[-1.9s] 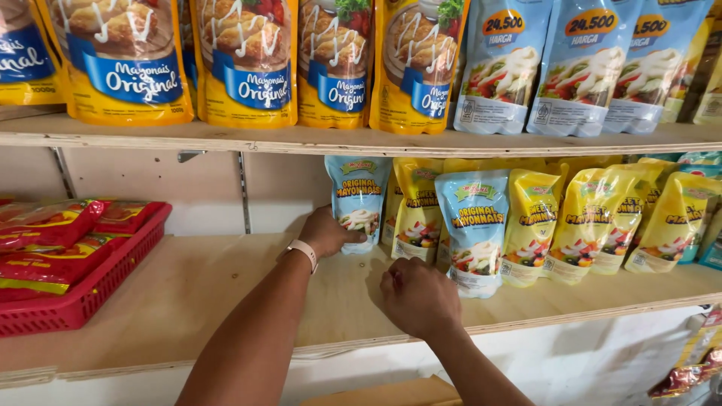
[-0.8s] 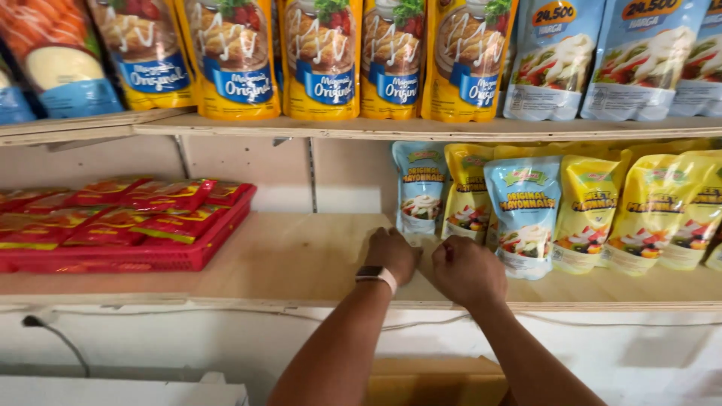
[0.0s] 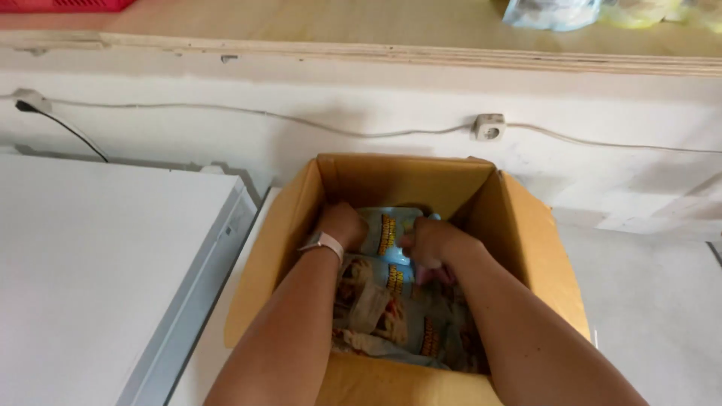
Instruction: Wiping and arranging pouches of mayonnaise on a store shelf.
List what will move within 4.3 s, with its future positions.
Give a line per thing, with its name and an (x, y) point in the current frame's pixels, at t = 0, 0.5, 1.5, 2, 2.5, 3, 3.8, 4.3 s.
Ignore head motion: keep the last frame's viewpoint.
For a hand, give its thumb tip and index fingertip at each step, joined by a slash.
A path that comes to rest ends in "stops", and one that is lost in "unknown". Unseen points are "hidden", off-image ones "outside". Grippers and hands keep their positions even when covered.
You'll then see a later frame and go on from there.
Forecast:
pink cloth: (430, 274) (398, 239) (414, 175) (447, 157) (362, 168) (437, 142) (462, 139) (422, 206)
light blue mayonnaise pouch: (386, 231) (377, 225) (396, 203) (412, 201) (379, 186) (415, 211) (426, 226) (367, 164)
left hand: (366, 229)/(359, 227) (358, 221)/(356, 218) (369, 185)/(376, 200) (402, 147)/(443, 182) (365, 147)/(392, 155) (411, 162)/(434, 173) (424, 159)/(444, 169) (320, 131)/(348, 128)
right hand: (413, 266)/(418, 244) (392, 235)/(406, 197) (422, 174)/(419, 155) (452, 158)/(439, 132) (382, 187)/(363, 168) (435, 144)/(439, 140) (452, 145)/(463, 126) (436, 181)/(423, 186)

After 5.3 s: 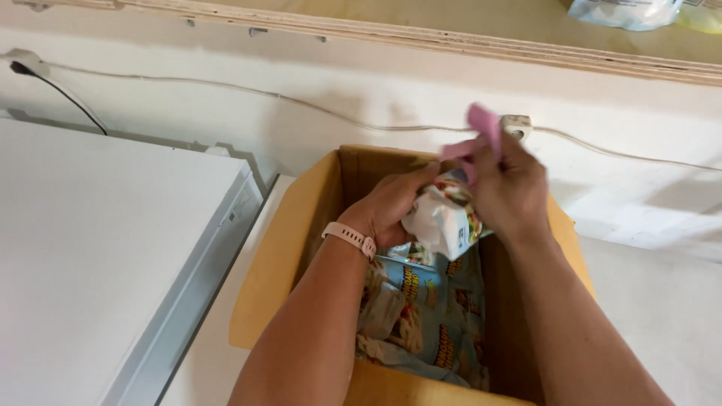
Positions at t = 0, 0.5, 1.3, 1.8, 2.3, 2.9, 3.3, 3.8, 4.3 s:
pink cloth: (477, 140) (459, 182) (545, 152) (427, 190) (433, 154) (424, 235) (442, 224) (490, 118) (482, 147)
light blue mayonnaise pouch: (447, 214) (424, 199) (455, 232) (426, 194) (428, 227) (356, 138) (465, 175) (472, 204) (447, 200)
left hand: (450, 179)/(463, 191) (411, 155)/(442, 171) (477, 207)/(480, 216) (399, 156)/(420, 170) (393, 131)/(447, 152) (313, 117)/(333, 115) (465, 190)/(470, 156) (481, 210)/(478, 197) (463, 210)/(446, 176)
right hand: (479, 142)/(474, 124) (447, 177)/(443, 161) (522, 148)/(512, 151) (428, 211)/(415, 200) (424, 188)/(412, 168) (429, 201)/(438, 216) (459, 151)/(423, 172) (520, 134)/(483, 150) (498, 142)/(478, 155)

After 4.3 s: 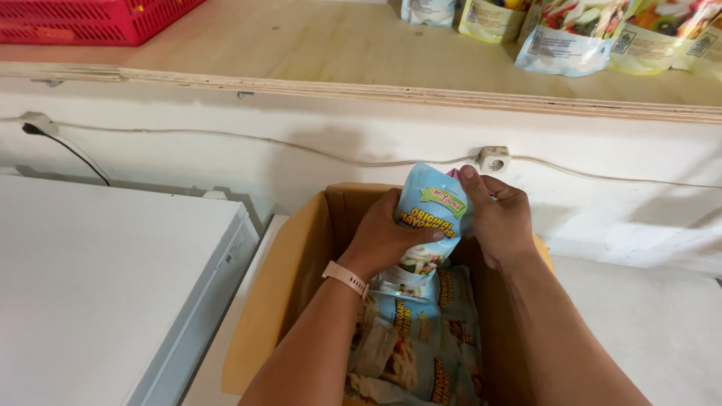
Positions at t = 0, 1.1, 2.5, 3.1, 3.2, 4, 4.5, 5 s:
pink cloth: (455, 175) (447, 226) (467, 204) outside outside outside outside outside
light blue mayonnaise pouch: (426, 226) (400, 215) (421, 226) outside outside outside outside outside
left hand: (441, 234)/(425, 203) (393, 188)/(388, 186) (399, 187)/(394, 189) outside outside (477, 2)/outside outside outside
right hand: (467, 170)/(452, 181) (450, 199)/(446, 188) (457, 193)/(452, 199) outside outside outside outside outside

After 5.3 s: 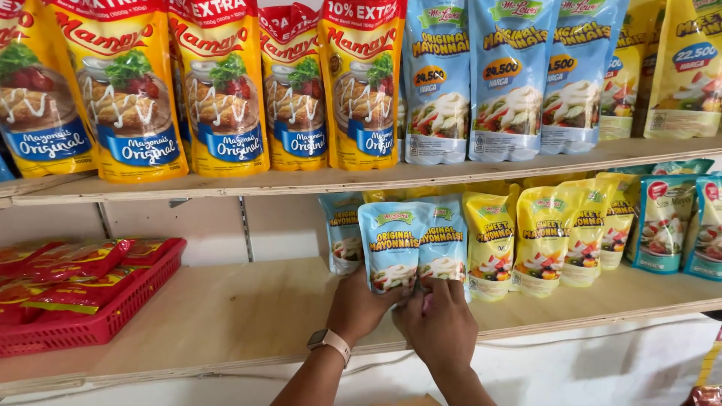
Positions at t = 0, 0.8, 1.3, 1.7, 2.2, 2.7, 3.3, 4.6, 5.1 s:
pink cloth: (426, 302) (421, 310) outside outside outside outside outside outside outside
left hand: (409, 288)/(395, 266) (410, 304)/(378, 273) outside outside outside outside outside outside outside
right hand: (419, 292)/(427, 284) (424, 302)/(423, 286) outside outside outside outside outside outside outside

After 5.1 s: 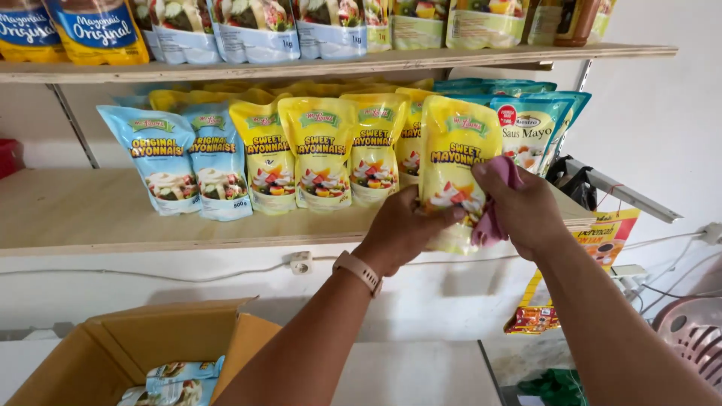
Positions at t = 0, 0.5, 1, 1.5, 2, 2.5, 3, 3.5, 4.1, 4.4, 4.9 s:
pink cloth: (494, 201) (455, 194) (454, 190) (445, 191) (471, 168) (475, 154) (471, 155) (461, 171) (468, 160) (472, 165) (460, 178)
yellow sweet mayonnaise pouch: (457, 173) (424, 158) (430, 145) (424, 152) (433, 155) (433, 162) (430, 168) (428, 163) (433, 160) (430, 161) (427, 176)
left hand: (461, 214)/(452, 202) (432, 210)/(404, 182) (430, 201)/(404, 140) (428, 185)/(413, 139) (417, 134)/(391, 130) (421, 120)/(410, 142) (407, 113)/(400, 145) (420, 149)/(388, 129) (425, 148)/(401, 128) (413, 131)/(405, 116) (395, 138)/(403, 137)
right hand: (482, 169)/(474, 176) (442, 189)/(447, 172) (442, 187)/(454, 146) (435, 181)/(439, 143) (458, 139)/(464, 141) (460, 125)/(457, 138) (454, 121)/(453, 144) (445, 145)/(451, 157) (451, 142)/(476, 120) (457, 138)/(455, 130) (454, 144)/(447, 135)

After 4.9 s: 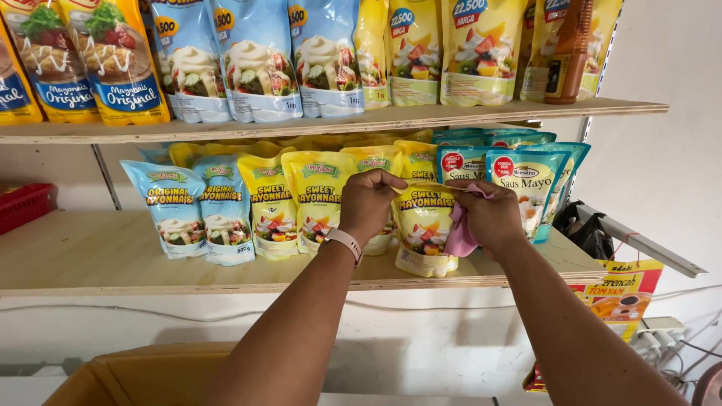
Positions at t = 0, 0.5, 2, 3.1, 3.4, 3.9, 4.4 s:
pink cloth: (461, 228) (461, 217) (453, 250) (202, 383) outside outside (178, 387)
yellow sweet mayonnaise pouch: (426, 226) (433, 211) (421, 207) (365, 250) hidden hidden hidden
left hand: (396, 189)/(403, 187) (440, 228)/(434, 194) (424, 268)/(413, 212) (209, 393)/(214, 389) outside outside (168, 356)/(174, 357)
right hand: (454, 194)/(447, 186) (453, 193)/(472, 168) (451, 255)/(449, 232) (196, 396)/(206, 364) outside outside (172, 363)/(181, 378)

